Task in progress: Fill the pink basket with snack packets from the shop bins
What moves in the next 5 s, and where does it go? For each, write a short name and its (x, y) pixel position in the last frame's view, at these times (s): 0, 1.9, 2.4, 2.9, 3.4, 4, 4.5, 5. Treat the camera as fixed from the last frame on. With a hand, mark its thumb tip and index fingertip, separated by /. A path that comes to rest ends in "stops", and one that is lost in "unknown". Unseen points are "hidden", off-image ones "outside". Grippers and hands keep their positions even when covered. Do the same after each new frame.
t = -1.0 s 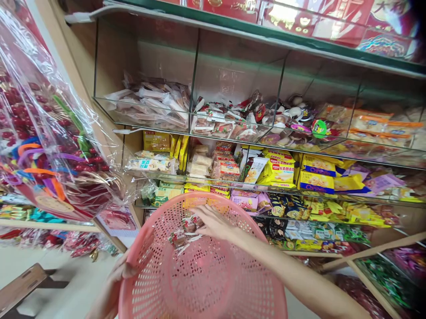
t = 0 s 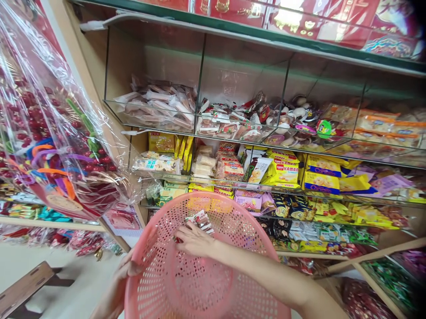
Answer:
pink plastic basket: (204, 268) (216, 247) (215, 238) (214, 238) (210, 247) (211, 275) stops
small brown and white snack packet: hidden hidden hidden hidden (241, 140) (194, 220) (199, 227) (202, 224)
right hand: (180, 248)/(181, 247) (237, 200)/(236, 203) (234, 201)/(232, 201) (234, 201)/(233, 201) (229, 202)/(229, 200) stops

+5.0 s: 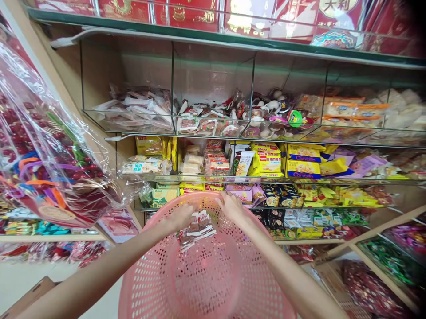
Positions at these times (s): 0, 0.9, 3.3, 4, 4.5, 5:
pink plastic basket: (206, 268) (204, 269) (200, 217) (203, 245) (199, 258) (201, 267)
small brown and white snack packet: hidden hidden hidden (212, 91) (197, 218) (179, 236)
left hand: (193, 218)/(196, 214) (200, 197)/(197, 198) (188, 189)/(188, 198) (191, 190)/(192, 193) (191, 193)/(192, 194) (193, 194)/(193, 195)

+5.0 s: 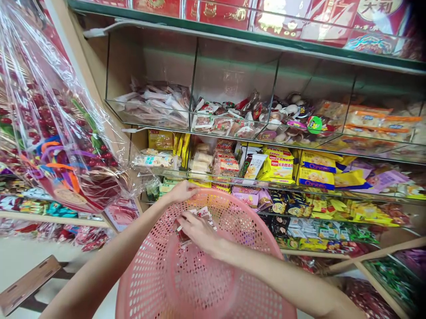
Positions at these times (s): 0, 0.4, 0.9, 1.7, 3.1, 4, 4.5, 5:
pink plastic basket: (203, 264) (204, 267) (204, 263) (205, 240) (208, 250) (203, 270) stops
small brown and white snack packet: (184, 230) (179, 230) (183, 220) hidden hidden hidden hidden hidden
small brown and white snack packet: hidden hidden hidden hidden (226, 152) (201, 205) (203, 217) (202, 220)
right hand: (183, 226)/(176, 221) (181, 233)/(175, 227) (182, 234)/(178, 228) (196, 136)/(196, 138) (234, 138)/(228, 134) (208, 197)/(206, 194) (207, 208)/(203, 207) (199, 217)/(198, 209)

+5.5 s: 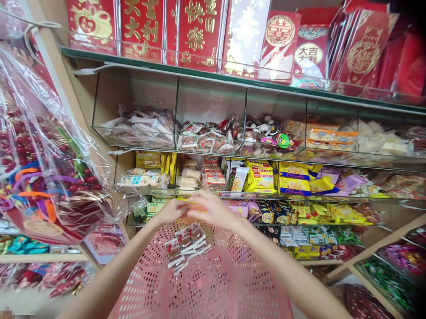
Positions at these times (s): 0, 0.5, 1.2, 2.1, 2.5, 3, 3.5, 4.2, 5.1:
pink plastic basket: (201, 276) (200, 267) (201, 266) (196, 288) (195, 290) (196, 288) (197, 290) (202, 272) (198, 266)
small brown and white snack packet: hidden hidden (208, 132) (180, 236) (177, 239) hidden hidden hidden hidden
left hand: (190, 208)/(192, 209) (183, 207)/(184, 211) (184, 207)/(186, 211) (186, 202)/(179, 216) (186, 204)/(180, 216) (188, 204)/(184, 215) (188, 206)/(185, 216) (187, 205)/(184, 216) (179, 204)/(176, 215)
right hand: (189, 215)/(184, 204) (216, 130)/(216, 127) (217, 124)/(218, 127) (183, 227)/(181, 229) (176, 240)/(177, 234) (179, 253)/(178, 240) (189, 249)/(184, 235) (192, 177)/(187, 175) (199, 123)/(199, 125)

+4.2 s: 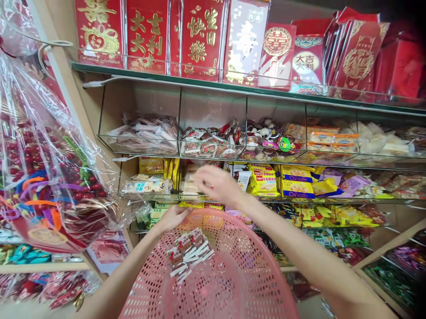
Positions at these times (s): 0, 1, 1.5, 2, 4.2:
pink plastic basket: (208, 279) (203, 273) (201, 290) (202, 294) hidden
small brown and white snack packet: hidden (203, 134) (194, 149) hidden hidden
left hand: (191, 211)/(188, 221) (183, 209)/(180, 221) (183, 205)/(183, 218) (185, 202)/(189, 214) unknown
right hand: (196, 182)/(191, 180) (201, 129)/(201, 131) (206, 141)/(202, 141) (171, 245)/(170, 247) (205, 130)/(203, 128)

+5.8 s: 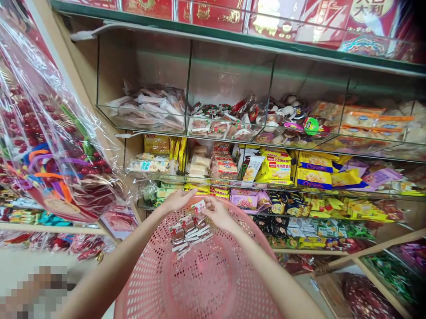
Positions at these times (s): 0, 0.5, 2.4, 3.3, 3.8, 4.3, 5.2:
pink plastic basket: (201, 269) (201, 270) (208, 241) (203, 263) (203, 267) (203, 270) (202, 249)
small brown and white snack packet: hidden hidden (226, 101) (203, 195) (200, 214) (189, 219) hidden
left hand: (196, 190)/(191, 204) (199, 190)/(193, 203) (194, 186)/(189, 201) (193, 190)/(190, 203) (198, 190)/(194, 202) (199, 189)/(193, 205) (186, 190)/(185, 204)
right hand: (202, 209)/(201, 203) (201, 216)/(200, 209) (240, 92)/(237, 93) (207, 193)/(205, 190) (200, 215)/(203, 202) (191, 218)/(190, 210) (212, 102)/(211, 104)

